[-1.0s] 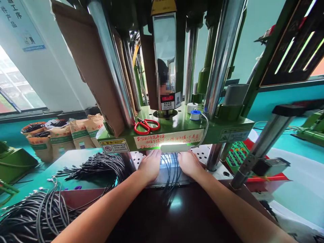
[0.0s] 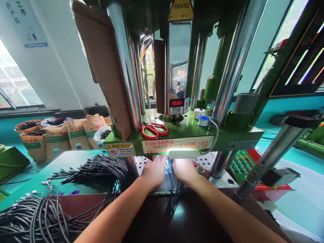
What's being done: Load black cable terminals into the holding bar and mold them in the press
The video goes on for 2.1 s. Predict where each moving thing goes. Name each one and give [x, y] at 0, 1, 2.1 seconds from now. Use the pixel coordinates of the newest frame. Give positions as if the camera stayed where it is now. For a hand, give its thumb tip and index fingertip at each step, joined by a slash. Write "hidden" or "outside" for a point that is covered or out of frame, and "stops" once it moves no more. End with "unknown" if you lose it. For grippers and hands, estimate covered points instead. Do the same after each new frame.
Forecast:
small bunch of black cables: [175, 184] [172, 190] [175, 181]
right hand: [175, 159]/[173, 159] [164, 161]/[166, 156] [178, 158]/[180, 157]

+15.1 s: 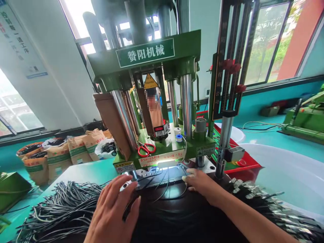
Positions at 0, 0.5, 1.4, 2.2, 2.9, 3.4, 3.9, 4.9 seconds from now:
small bunch of black cables: hidden [157, 187] [163, 183] [160, 181] [161, 179] [162, 179] [162, 180] [163, 185]
left hand: [135, 204]/[138, 187] [147, 210]/[149, 192] [172, 178]/[170, 184] [170, 178]/[168, 184] [169, 176]/[168, 184] [173, 179]/[168, 188] [171, 179]/[167, 187] [171, 183]/[167, 185]

